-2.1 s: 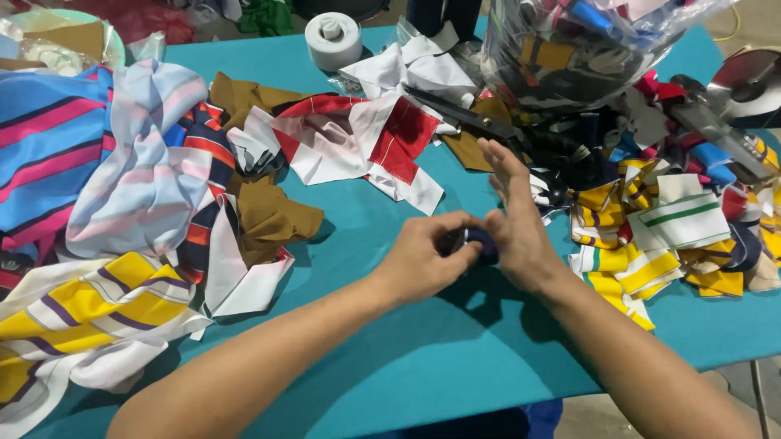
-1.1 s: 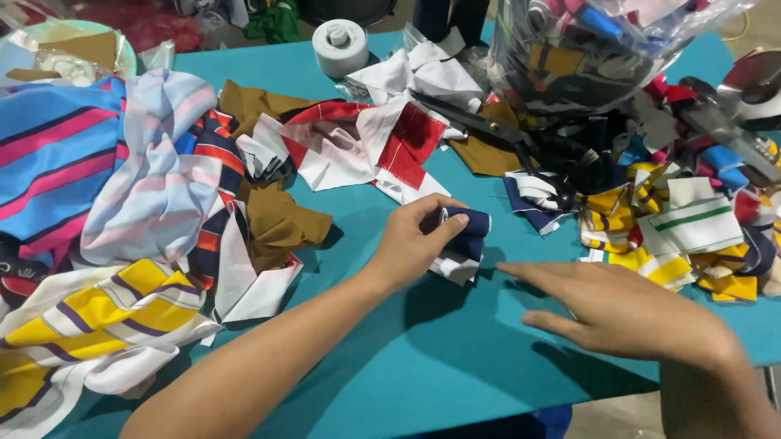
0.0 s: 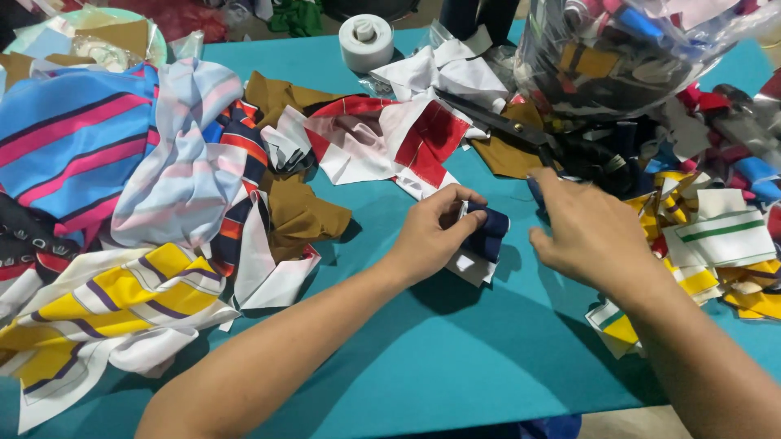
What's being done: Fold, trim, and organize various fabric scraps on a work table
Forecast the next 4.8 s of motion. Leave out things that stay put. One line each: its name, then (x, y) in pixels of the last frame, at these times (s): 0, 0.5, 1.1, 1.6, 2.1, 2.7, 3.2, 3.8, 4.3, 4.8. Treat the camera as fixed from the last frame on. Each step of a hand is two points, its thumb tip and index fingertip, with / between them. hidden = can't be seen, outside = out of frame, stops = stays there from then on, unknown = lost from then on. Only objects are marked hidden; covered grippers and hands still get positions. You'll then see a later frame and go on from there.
left hand: (483, 214)/(485, 205) (482, 214)/(483, 203) (476, 209)/(483, 201) (477, 210)/(480, 200) (477, 209)/(481, 205) (478, 207)/(482, 205) (479, 208)/(482, 205) (498, 228)/(502, 212) (478, 199)/(477, 188) (490, 213)/(485, 217)
right hand: (536, 230)/(535, 178) (548, 205)/(537, 207) (544, 195)/(526, 211) (552, 207)/(514, 168) (546, 227)/(572, 162) (555, 249)/(566, 268) (550, 201)/(561, 231) (530, 196)/(497, 156) (491, 205)/(489, 197) (499, 201)/(497, 198)

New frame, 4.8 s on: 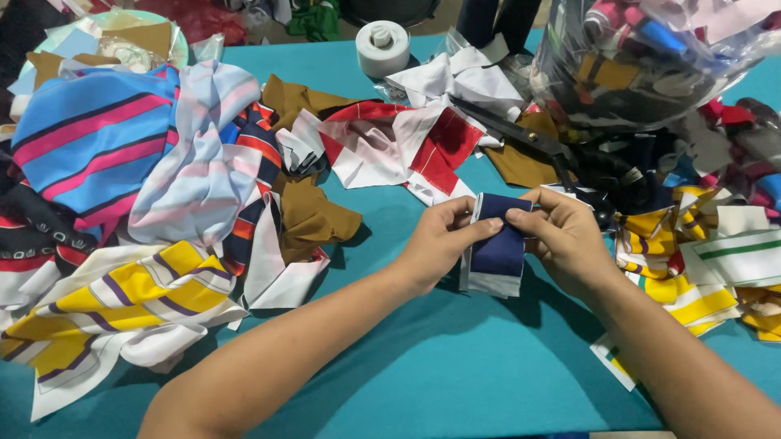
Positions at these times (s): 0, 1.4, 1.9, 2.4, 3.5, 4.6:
navy and white fabric strip: (497, 241) (499, 240) (492, 238) (490, 230) (492, 218) (494, 216)
left hand: (502, 222)/(497, 226) (499, 220)/(502, 227) (501, 234)/(501, 226) (490, 208)/(487, 225) (490, 214)/(490, 209) (496, 226)/(501, 202)
right hand: (511, 210)/(509, 208) (513, 210)/(506, 190) (504, 218)/(502, 205) (509, 228)/(497, 200) (503, 218)/(498, 201) (503, 215)/(500, 194)

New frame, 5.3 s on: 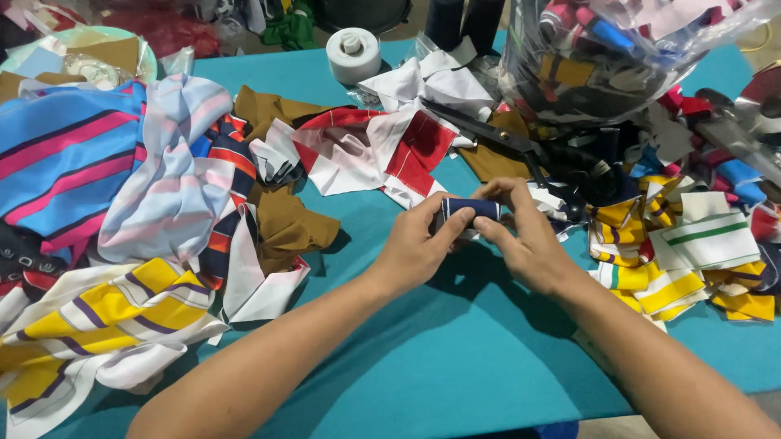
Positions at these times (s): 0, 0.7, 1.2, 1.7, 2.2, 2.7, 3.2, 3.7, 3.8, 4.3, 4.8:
long navy and white fabric strip: hidden hidden (542, 213) (542, 213) (542, 213) (542, 213) (542, 213) (550, 220) (547, 220) (558, 230) (572, 229)
black-handled scissors: (502, 137) (502, 137) (502, 137) (502, 137) (502, 137) (502, 137) (502, 137) (502, 137) (502, 137) (509, 131) (520, 130)
left hand: (469, 212)/(473, 212) (474, 212)/(476, 226) (475, 231)/(477, 245) (479, 242)/(476, 253) (504, 269)/(503, 268) (630, 335)/(630, 332) (551, 266)/(577, 262) (526, 221)/(535, 209) (525, 220)/(537, 205) (526, 222)/(536, 222) (545, 220)/(561, 224)

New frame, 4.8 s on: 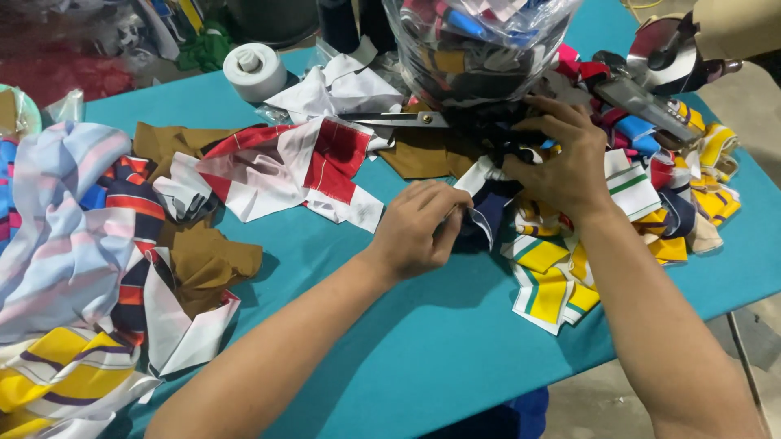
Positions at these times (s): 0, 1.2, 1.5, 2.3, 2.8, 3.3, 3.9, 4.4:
long navy and white fabric strip: (487, 210) (506, 272) (488, 255) (450, 211) (431, 228) (434, 211) (444, 179) (435, 167)
left hand: (460, 206)/(475, 207) (512, 312)/(519, 301) (466, 255)/(502, 218) (437, 161)/(437, 173) (416, 224)/(398, 216) (341, 219)/(350, 211) (313, 185)/(311, 174) (247, 156)/(253, 158)
right hand: (503, 151)/(520, 126) (488, 161)/(498, 143) (472, 180)/(467, 163) (483, 172)/(469, 175) (481, 206)/(461, 201) (518, 177)/(502, 176) (570, 137)/(550, 110) (598, 128)/(580, 112)

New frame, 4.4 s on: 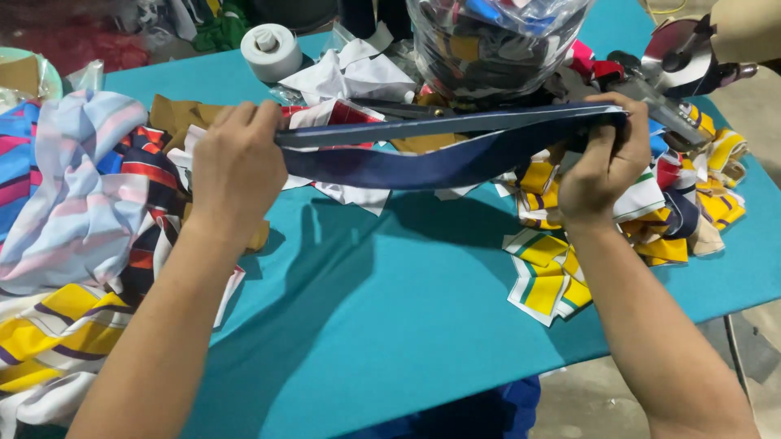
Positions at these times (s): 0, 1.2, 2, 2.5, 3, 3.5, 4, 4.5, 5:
long navy and white fabric strip: (445, 152) (480, 190) (380, 214) (324, 231) (326, 232) (380, 215) (391, 232) (385, 217) (381, 220)
left hand: (263, 131)/(268, 133) (370, 216)/(375, 208) (227, 221)/(227, 236) (239, 224)/(240, 231) (215, 222)/(221, 229) (258, 248)/(253, 239) (265, 249)/(269, 237) (245, 230)/(246, 219) (258, 250)/(257, 230)
right hand: (608, 122)/(592, 106) (569, 138)/(567, 142) (546, 169)/(541, 173) (529, 169)/(534, 130) (447, 227)/(448, 226) (536, 175)/(532, 162) (537, 204)/(542, 173) (542, 183)/(551, 170) (547, 184)/(539, 160)

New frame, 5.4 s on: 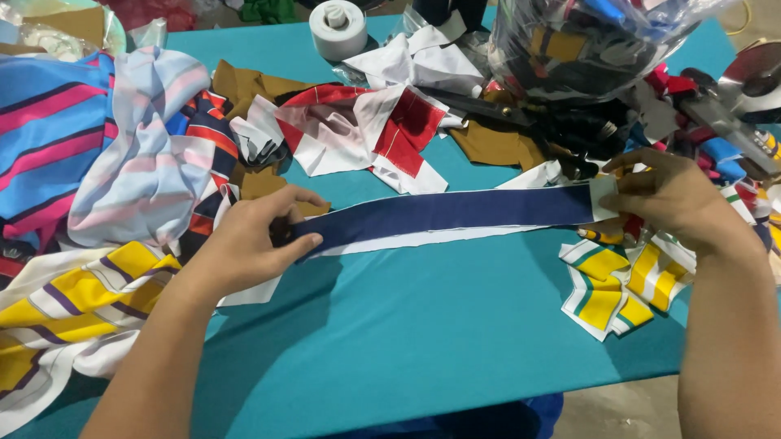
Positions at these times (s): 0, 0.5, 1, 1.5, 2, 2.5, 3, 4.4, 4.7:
long navy and white fabric strip: (444, 212) (453, 221) (455, 216) (465, 214) (463, 215) (459, 216) (380, 225) (394, 226) (393, 227)
left hand: (318, 239)/(324, 212) (316, 230)/(325, 212) (301, 211)/(311, 200) (321, 234)/(325, 210) (318, 222)/(323, 203) (319, 220)/(323, 207) (314, 215)/(316, 209) (321, 222)/(326, 214) (322, 222)/(328, 217)
right hand: (610, 203)/(607, 175) (621, 187)/(615, 171) (624, 186)/(619, 168) (641, 181)/(651, 152) (620, 198)/(633, 149) (613, 174)/(618, 134) (391, 194)/(378, 161) (480, 206)/(481, 215) (464, 210)/(464, 216)

